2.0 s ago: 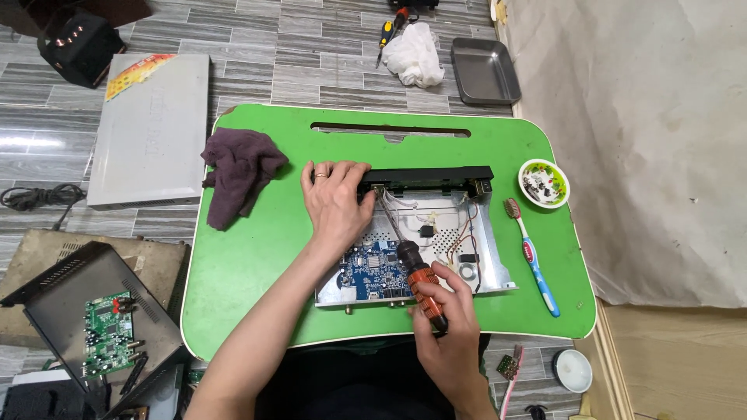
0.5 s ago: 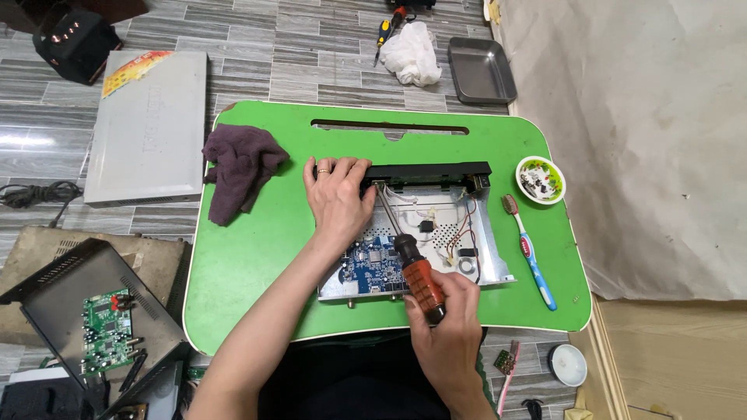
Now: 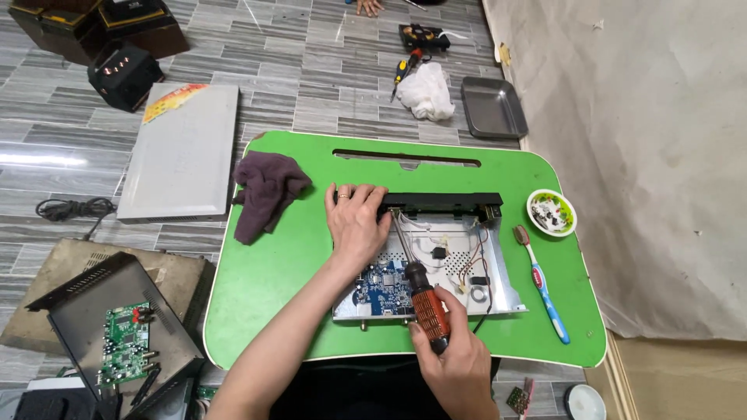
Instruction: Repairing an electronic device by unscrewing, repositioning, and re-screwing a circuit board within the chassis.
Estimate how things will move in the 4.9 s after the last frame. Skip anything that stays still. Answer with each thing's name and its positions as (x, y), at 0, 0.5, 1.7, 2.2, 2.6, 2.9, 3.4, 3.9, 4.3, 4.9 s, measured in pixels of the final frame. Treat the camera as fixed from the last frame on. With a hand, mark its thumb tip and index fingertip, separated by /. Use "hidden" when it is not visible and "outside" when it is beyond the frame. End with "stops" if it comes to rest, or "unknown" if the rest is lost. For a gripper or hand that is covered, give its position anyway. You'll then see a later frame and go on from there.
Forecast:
orange-handled screwdriver: (417, 274) (419, 275) (419, 275) (419, 276) (418, 276) (418, 276) (421, 276) (439, 280) (460, 280) (484, 282)
left hand: (388, 212)/(384, 188) (388, 213)/(383, 190) (387, 214)/(384, 192) (388, 215)/(383, 193) (387, 214)/(384, 193) (388, 214)/(384, 191) (387, 214)/(383, 192) (388, 216)/(383, 189) (387, 218)/(377, 208) (393, 203)/(390, 215)
right hand: (414, 327)/(437, 293) (421, 318)/(440, 293) (428, 317)/(439, 306) (409, 335)/(443, 294) (431, 325)/(445, 303) (422, 327)/(442, 306) (438, 313)/(440, 318) (472, 316)/(458, 325) (496, 318)/(476, 313) (519, 322)/(491, 314)

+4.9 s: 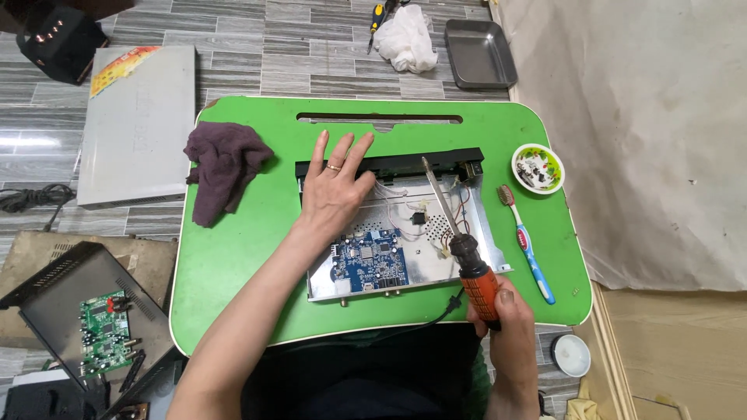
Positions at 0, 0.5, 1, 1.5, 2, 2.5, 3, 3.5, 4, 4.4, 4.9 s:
orange-handled screwdriver: (465, 249) (467, 252) (462, 254) (451, 204) (426, 190) (431, 185) (429, 188) (419, 185) (418, 180) (429, 189) (480, 268)
small green circuit board: hidden hidden (372, 178) (388, 191) (398, 203) (408, 214) (418, 226) (404, 227) (407, 222) (391, 216) (392, 215)
left hand: (363, 170)/(361, 183) (373, 169)/(382, 181) (374, 176)/(374, 168) (389, 196)/(392, 183) (414, 231)/(422, 230) (410, 231)/(418, 219) (411, 232)/(413, 226) (402, 234)/(409, 216) (397, 227)/(407, 215) (385, 212)/(393, 201) (387, 214)/(394, 201)
right hand: (502, 289)/(473, 281) (504, 290)/(476, 282) (502, 291)/(472, 292) (443, 260)/(450, 230) (423, 238)/(438, 211) (420, 232)/(436, 206) (423, 231)/(445, 203) (416, 227)/(437, 200) (412, 220)/(441, 196) (429, 227)/(455, 196) (498, 309)/(515, 276)

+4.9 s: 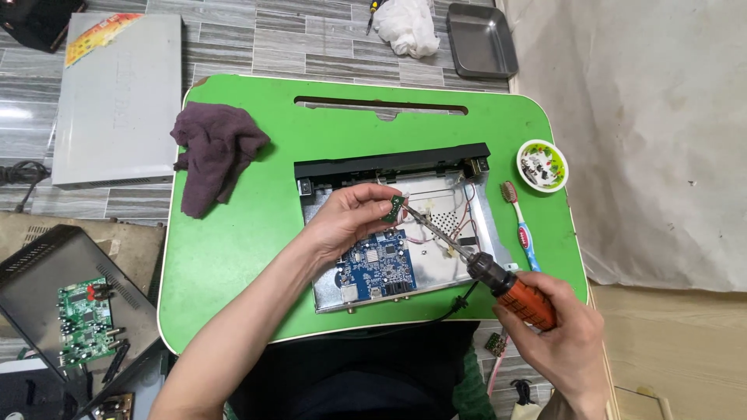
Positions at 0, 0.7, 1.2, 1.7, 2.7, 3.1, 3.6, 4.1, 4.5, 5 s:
orange-handled screwdriver: (484, 268) (481, 268) (481, 273) (456, 310) (448, 294) (472, 294) (497, 280) (533, 275) (526, 262) (514, 247)
small green circuit board: (394, 210) (395, 212) (398, 211) (391, 218) (372, 202) (369, 213) (376, 202) (380, 189) (362, 186) (360, 191)
left hand: (391, 209)/(398, 196) (393, 211)/(400, 197) (397, 217)/(404, 201) (396, 234)/(400, 201) (368, 213)/(365, 212) (361, 221)/(360, 222) (374, 211)/(371, 200) (376, 199)/(383, 180) (361, 198)/(365, 177) (360, 203)/(366, 183)
right hand: (501, 310)/(521, 277) (496, 308)/(518, 278) (497, 313)/(518, 284) (462, 343)/(467, 274) (459, 326)/(452, 276) (487, 321)/(474, 278) (496, 305)/(500, 271) (531, 301)/(541, 268) (524, 279)/(535, 255) (469, 239)/(473, 224)

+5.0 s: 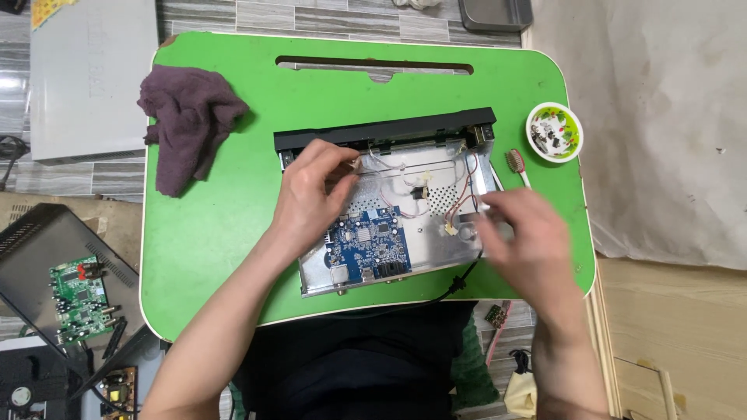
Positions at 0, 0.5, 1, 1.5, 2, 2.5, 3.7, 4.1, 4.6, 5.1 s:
orange-handled screwdriver: (497, 182) (497, 182) (497, 182) (497, 182) (497, 182) (497, 182) (515, 288) (480, 267) (483, 273) (457, 214)
small green circuit board: (351, 165) (356, 182) (357, 180) (356, 181) (360, 180) (366, 176) (352, 173) (355, 173) (356, 179) (360, 172)
left hand: (352, 177)/(358, 155) (353, 191)/(361, 181) (354, 190)/(361, 179) (351, 189)/(360, 177) (353, 185)/(364, 177) (359, 182)/(370, 173) (348, 181)/(355, 166) (346, 179)/(355, 170) (351, 183)/(361, 178) (354, 176)/(363, 180)
right hand: (472, 217)/(477, 200) (389, 213)/(401, 220) (392, 211)/(408, 220) (393, 213)/(402, 217) (495, 161)/(487, 146) (567, 132)/(564, 131) (518, 309)/(506, 294) (484, 278)/(479, 246) (493, 283)/(488, 256) (448, 236)/(455, 221)

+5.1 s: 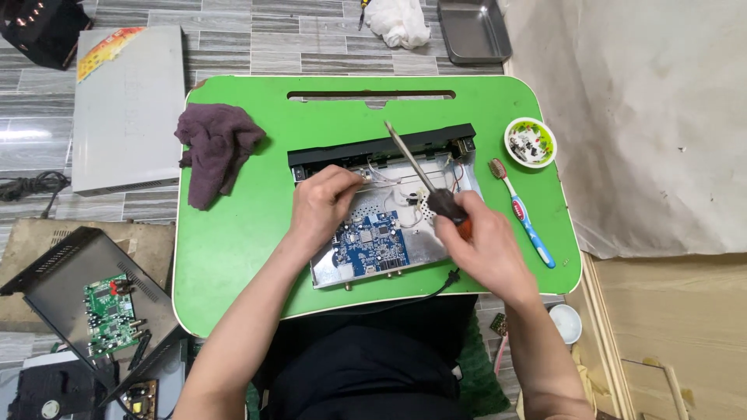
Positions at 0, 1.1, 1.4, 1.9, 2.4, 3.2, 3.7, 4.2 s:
orange-handled screwdriver: (442, 203) (381, 159) (376, 156) (372, 150) stops
open metal device chassis with black front panel: (392, 205) (376, 205) (371, 204) (371, 204) (382, 201) stops
small green circuit board: (362, 178) (363, 169) (360, 163) (356, 161) stops
left hand: (357, 182)/(365, 185) (306, 151)/(308, 137) (296, 146)/(306, 138) (299, 146)/(307, 143) (332, 162)/(316, 141) (369, 203)/(364, 188) (383, 214)/(374, 190) (385, 216)/(378, 190)
right hand: (438, 225)/(444, 214) (374, 168)/(377, 156) (370, 162)/(378, 154) (366, 162)/(373, 149) (365, 160)/(371, 149) (370, 164)/(373, 150) (365, 161)/(371, 151) (363, 158)/(368, 150)

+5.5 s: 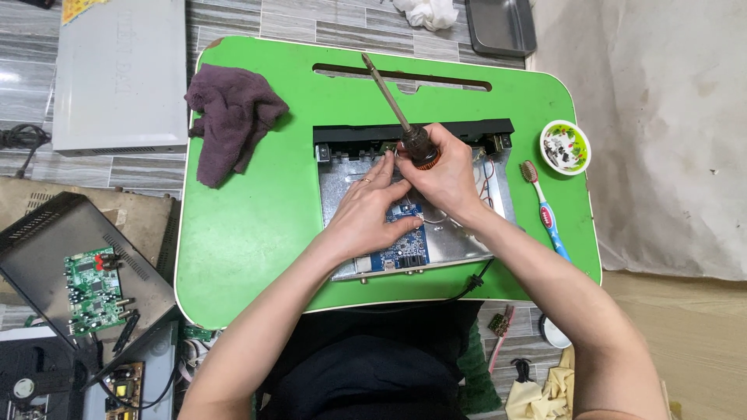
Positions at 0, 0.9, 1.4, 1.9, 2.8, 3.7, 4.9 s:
orange-handled screwdriver: (417, 141) (413, 146) (412, 148) (411, 147) (406, 152) (452, 127) (392, 198)
open metal device chassis with black front panel: (419, 201) (415, 201) (415, 200) (414, 199) (409, 200) (412, 198) (430, 257)
small green circuit board: (390, 148) (388, 151) (388, 152) (387, 150) (386, 155) (422, 149) (398, 216)
left hand: (420, 225)/(415, 183) (413, 229)/(410, 187) (415, 234)/(411, 192) (413, 236)/(411, 192) (408, 234)/(407, 193) (355, 282)/(342, 273) (354, 323)/(326, 325)
right hand: (402, 160)/(407, 147) (399, 156)/(407, 145) (402, 155)/(409, 145) (401, 154)/(409, 144) (400, 159)/(407, 147) (441, 151)/(448, 139) (415, 205)/(408, 204)

